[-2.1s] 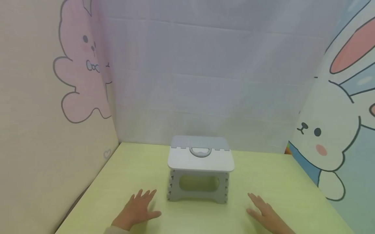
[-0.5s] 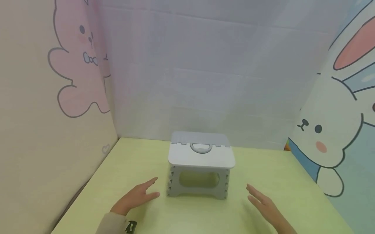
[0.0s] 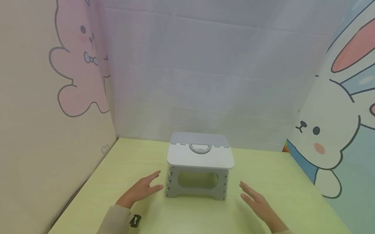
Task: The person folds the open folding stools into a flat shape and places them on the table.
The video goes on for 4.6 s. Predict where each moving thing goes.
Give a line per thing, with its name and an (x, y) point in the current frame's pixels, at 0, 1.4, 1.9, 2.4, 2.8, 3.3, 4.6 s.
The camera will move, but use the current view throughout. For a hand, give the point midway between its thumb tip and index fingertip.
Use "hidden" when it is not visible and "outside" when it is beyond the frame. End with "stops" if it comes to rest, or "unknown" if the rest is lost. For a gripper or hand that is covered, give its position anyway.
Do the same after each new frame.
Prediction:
left hand: (160, 179) (167, 173) (172, 169) (175, 168) (176, 167) (177, 166) (176, 169)
right hand: (240, 188) (233, 180) (231, 178) (227, 176) stops

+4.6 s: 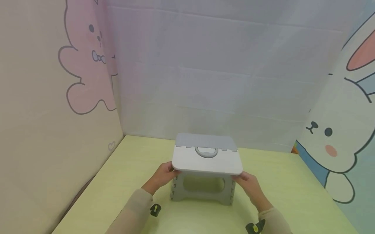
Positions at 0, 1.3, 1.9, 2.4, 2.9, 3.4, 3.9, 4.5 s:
grey and white folding stool: (206, 168) (214, 179) stops
left hand: (180, 168) (186, 180) stops
right hand: (231, 174) (242, 185) (240, 182) (239, 183) (237, 184) stops

